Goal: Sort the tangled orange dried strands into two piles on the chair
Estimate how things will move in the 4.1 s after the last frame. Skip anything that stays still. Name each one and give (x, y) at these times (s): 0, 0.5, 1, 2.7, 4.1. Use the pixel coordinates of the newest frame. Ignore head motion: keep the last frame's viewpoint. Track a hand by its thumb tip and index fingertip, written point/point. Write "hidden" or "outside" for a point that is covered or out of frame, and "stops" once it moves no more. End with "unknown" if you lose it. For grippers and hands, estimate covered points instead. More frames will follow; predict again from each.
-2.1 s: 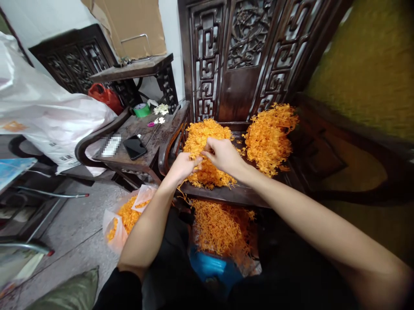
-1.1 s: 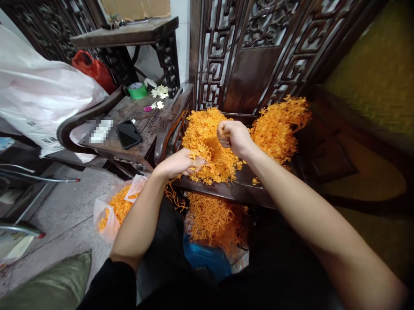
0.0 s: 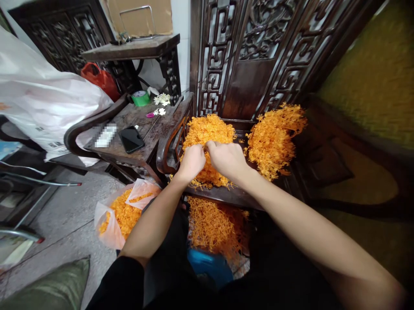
thin branching orange strand: (203, 165) (188, 179) (184, 147) (190, 183) hidden
left hand: (201, 150)/(205, 156) (202, 154)/(199, 162) (192, 137)/(199, 142) (203, 145)/(204, 156) (233, 199)/(235, 204)
right hand: (211, 149)/(210, 148) (245, 126)/(246, 130) (223, 134)/(219, 126) unknown

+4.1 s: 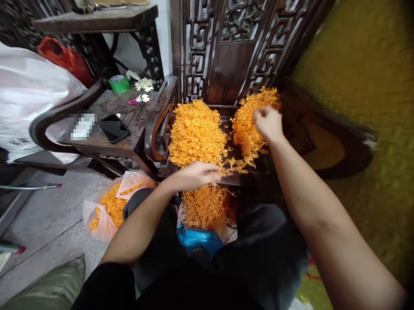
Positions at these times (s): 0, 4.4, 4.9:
left hand: (222, 176)/(224, 180) (226, 140)/(234, 132) (232, 140)/(231, 137)

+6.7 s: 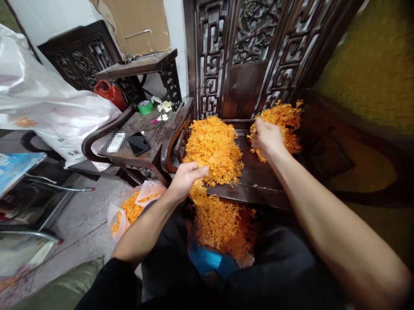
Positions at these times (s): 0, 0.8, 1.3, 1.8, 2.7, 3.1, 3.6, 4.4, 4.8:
tangled bunch of orange strands: (201, 183) (203, 171) (202, 163) (203, 162) (195, 158) (193, 150) (202, 166) (188, 153) (191, 145)
left hand: (213, 165)/(207, 175) (211, 154)/(203, 164) (202, 153)/(195, 162) (204, 152)/(197, 161) (198, 141)/(196, 148) (195, 141)/(191, 146) (211, 154)/(200, 152) (192, 152)/(187, 150) (198, 143)/(192, 148)

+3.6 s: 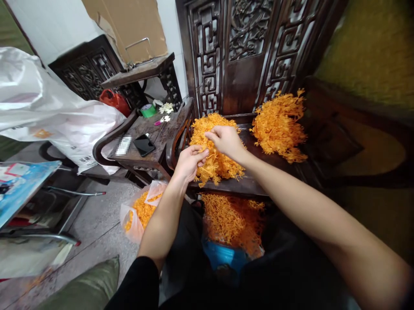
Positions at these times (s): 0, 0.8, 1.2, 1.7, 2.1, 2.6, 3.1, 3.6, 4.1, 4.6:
tangled bunch of orange strands: (206, 162) (192, 151) (194, 143) (201, 157) (192, 152) (192, 156) (199, 156) (207, 166) (201, 172) (191, 182)
left hand: (213, 149)/(203, 149) (195, 149)/(190, 148) (201, 141)/(196, 146) (205, 150)/(202, 156) (198, 141)/(195, 146) (192, 136)/(193, 139) (209, 160)/(202, 160) (198, 161)/(207, 158) (206, 155)/(205, 160) (205, 154)/(203, 160)
right hand: (203, 134)/(211, 142) (235, 115)/(240, 125) (207, 119)/(212, 132) (211, 128)/(217, 135) unknown

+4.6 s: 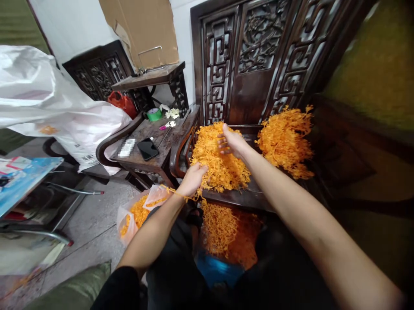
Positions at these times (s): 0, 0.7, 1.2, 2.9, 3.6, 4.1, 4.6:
tangled bunch of orange strands: (194, 191) (203, 173) (198, 182) (198, 168) (199, 164) (200, 171) (194, 157)
left hand: (210, 164)/(208, 170) (220, 157)/(216, 162) (223, 170)/(214, 173) (217, 148)/(212, 155) (218, 150)/(215, 153) (224, 156)/(220, 163) (208, 137)/(209, 144)
right hand: (221, 123)/(218, 139) (211, 119)/(206, 137) (236, 115)/(238, 128) (222, 126)/(222, 137) (207, 147)/(207, 142) (225, 133)/(229, 130) (217, 139)/(221, 136)

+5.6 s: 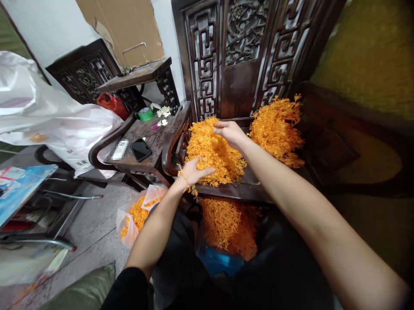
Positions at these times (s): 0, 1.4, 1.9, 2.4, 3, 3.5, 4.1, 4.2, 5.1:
tangled bunch of orange strands: (191, 181) (195, 151) (196, 148) (192, 145) (207, 153) (192, 155) (201, 147) (201, 148) (187, 144)
left hand: (215, 171)/(208, 161) (203, 140)/(196, 144) (205, 139)/(198, 143) (199, 143)/(196, 145) (209, 144)/(206, 147) (201, 144)/(196, 147) (209, 145)/(202, 145) (210, 146)/(203, 146) (193, 144)/(189, 146)
right hand: (213, 131)/(213, 124) (198, 137)/(202, 140) (202, 135)/(210, 145) (235, 127)/(237, 128) (205, 135)/(214, 140) unknown

